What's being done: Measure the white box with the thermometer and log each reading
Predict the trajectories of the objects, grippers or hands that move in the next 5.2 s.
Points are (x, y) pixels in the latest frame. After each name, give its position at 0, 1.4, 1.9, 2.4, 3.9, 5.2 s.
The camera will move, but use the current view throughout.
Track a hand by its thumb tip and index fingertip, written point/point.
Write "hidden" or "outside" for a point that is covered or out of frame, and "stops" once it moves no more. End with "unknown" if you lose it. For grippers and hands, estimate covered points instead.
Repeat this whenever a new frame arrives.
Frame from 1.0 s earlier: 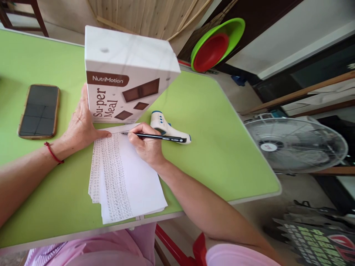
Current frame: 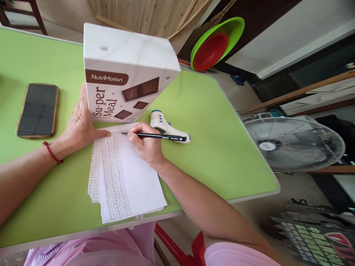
black pen: (154, 136) (157, 136) (155, 136) (164, 141) (135, 164) (135, 164)
white and blue infrared thermometer: (167, 127) (167, 127) (167, 127) (167, 127) (168, 113) (135, 135)
left hand: (117, 136)/(97, 89) (112, 137)/(97, 91) (113, 135)/(98, 91) (110, 135)/(96, 90) (109, 104)/(102, 94) (106, 108)/(101, 103)
right hand: (130, 133)/(132, 137) (134, 132)/(135, 138) (132, 132)/(133, 137) (137, 130)/(136, 133) (164, 127)/(166, 119) (123, 145)/(128, 146)

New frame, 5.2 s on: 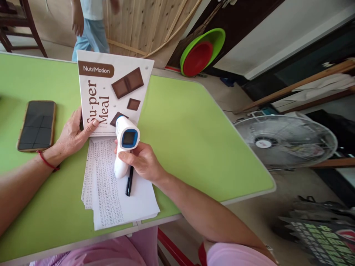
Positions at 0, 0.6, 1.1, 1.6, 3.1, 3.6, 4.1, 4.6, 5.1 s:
white NutriMotion Super Meal box: (113, 95) (111, 123) (111, 128) (110, 127) (121, 118) (123, 117) (125, 115) (127, 114) (128, 114)
black pen: (130, 178) (130, 178) (130, 178) (130, 178) (130, 178) (126, 165) (147, 147) stops
white and blue infrared thermometer: (125, 145) (131, 146) (128, 149) (128, 147) (166, 138) (156, 139) stops
left hand: (100, 121)/(95, 116) (107, 126)/(105, 115) (106, 126)/(111, 119) (109, 132)/(106, 117) (116, 137)/(105, 119) unknown
right hand: (116, 154)/(122, 154) (123, 156)/(126, 156) (122, 157)/(126, 158) (122, 154)/(126, 157) (163, 143)/(162, 133) (140, 154)/(140, 159) (129, 142)/(130, 144) (124, 143)/(127, 147) (123, 144)/(125, 146)

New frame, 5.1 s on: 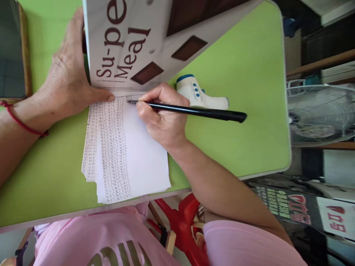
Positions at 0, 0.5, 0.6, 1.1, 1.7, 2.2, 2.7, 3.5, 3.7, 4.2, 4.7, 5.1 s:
white NutriMotion Super Meal box: (155, 37) (155, 35) (155, 34) (155, 33) (155, 33) (155, 33) (154, 33) (157, 6) outside outside hidden outside
black pen: (186, 110) (187, 108) (186, 109) (188, 107) (190, 108) (191, 108) (189, 108) (179, 132) (149, 131) stops
white and blue infrared thermometer: (199, 95) (199, 95) (199, 95) (199, 95) (199, 95) (199, 95) (199, 95) (199, 95) (199, 95) (212, 80) hidden hidden
left hand: (117, 95)/(105, 37) (116, 97)/(107, 35) (115, 97)/(110, 34) (114, 96)/(107, 32) (114, 97)/(106, 40) (116, 97)/(107, 39) (116, 98)/(105, 38) (121, 86)/(101, 29) (122, 79)/(101, 35) (114, 57)/outside (117, 37)/(95, 34) (123, 45)/(100, 41)
right hand: (135, 102)/(138, 107) (137, 100)/(141, 107) (134, 101)/(139, 106) (136, 100)/(141, 108) (139, 99)/(144, 108) (138, 99)/(145, 108) (139, 99)/(139, 104) (178, 102)/(164, 108) (173, 108)/(158, 110) (199, 105)/(203, 94) (178, 130)/(162, 116) (152, 118)/(142, 118)

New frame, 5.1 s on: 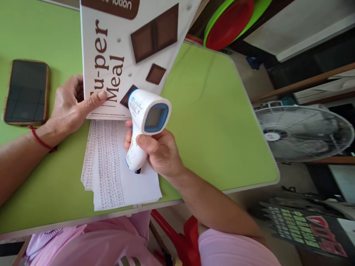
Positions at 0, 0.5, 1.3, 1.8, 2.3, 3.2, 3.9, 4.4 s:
white NutriMotion Super Meal box: (130, 53) (130, 54) (130, 55) (130, 54) (131, 54) (134, 64) stops
black pen: (138, 170) (138, 170) (138, 170) (138, 170) (138, 170) (142, 147) (173, 125) (161, 126)
white and blue infrared thermometer: (144, 126) (144, 125) (144, 126) (143, 125) (171, 123) (169, 116) stops
left hand: (113, 95)/(101, 87) (113, 96)/(102, 88) (113, 96)/(103, 86) (112, 96)/(102, 85) (112, 99)/(100, 78) (112, 109)/(107, 86) (114, 125)/(100, 83) unknown
right hand: (134, 135)/(130, 135) (131, 138)/(130, 137) (131, 137)/(130, 136) (132, 138)/(132, 136) (157, 146)/(155, 124) (147, 130)/(139, 134) (137, 123)/(138, 121) (131, 122)/(134, 128)

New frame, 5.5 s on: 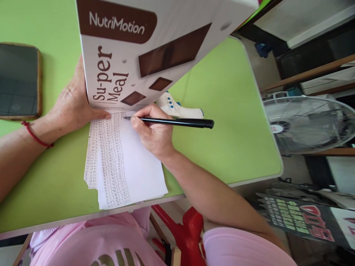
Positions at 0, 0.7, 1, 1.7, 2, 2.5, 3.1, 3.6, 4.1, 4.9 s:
white NutriMotion Super Meal box: (143, 49) (143, 49) (142, 50) (143, 50) (142, 50) (143, 51) (144, 51) (143, 47) (135, 40) (133, 39)
black pen: (168, 121) (169, 122) (168, 123) (172, 121) (175, 121) (171, 121) (178, 147) (123, 146) stops
white and blue infrared thermometer: (177, 109) (177, 109) (177, 109) (177, 109) (177, 109) (177, 109) (177, 109) (172, 108) (244, 72) (149, 114)
left hand: (115, 118)/(101, 75) (114, 122)/(101, 71) (110, 121)/(101, 75) (112, 120)/(101, 73) (111, 121)/(102, 73) (112, 121)/(101, 78) (114, 118)/(104, 76) (115, 105)/(105, 81) (112, 97)/(103, 65) (114, 88)/(103, 77)
right hand: (132, 117)/(137, 122) (134, 117)/(137, 124) (134, 118)/(137, 124) (137, 116)/(140, 122) (139, 116)/(141, 123) (136, 117)/(138, 122) (145, 122)/(146, 127) (170, 120)/(160, 116) (189, 108)/(197, 100) (132, 129)/(135, 131)

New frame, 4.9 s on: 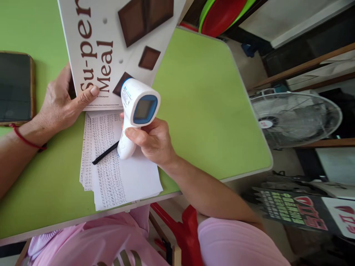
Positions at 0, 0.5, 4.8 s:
black pen: (110, 150) (110, 150) (155, 134)
white and blue infrared thermometer: (135, 115) (138, 113) (170, 136)
right hand: (121, 130)/(126, 132) (123, 130)/(123, 130) (132, 124)/(130, 134)

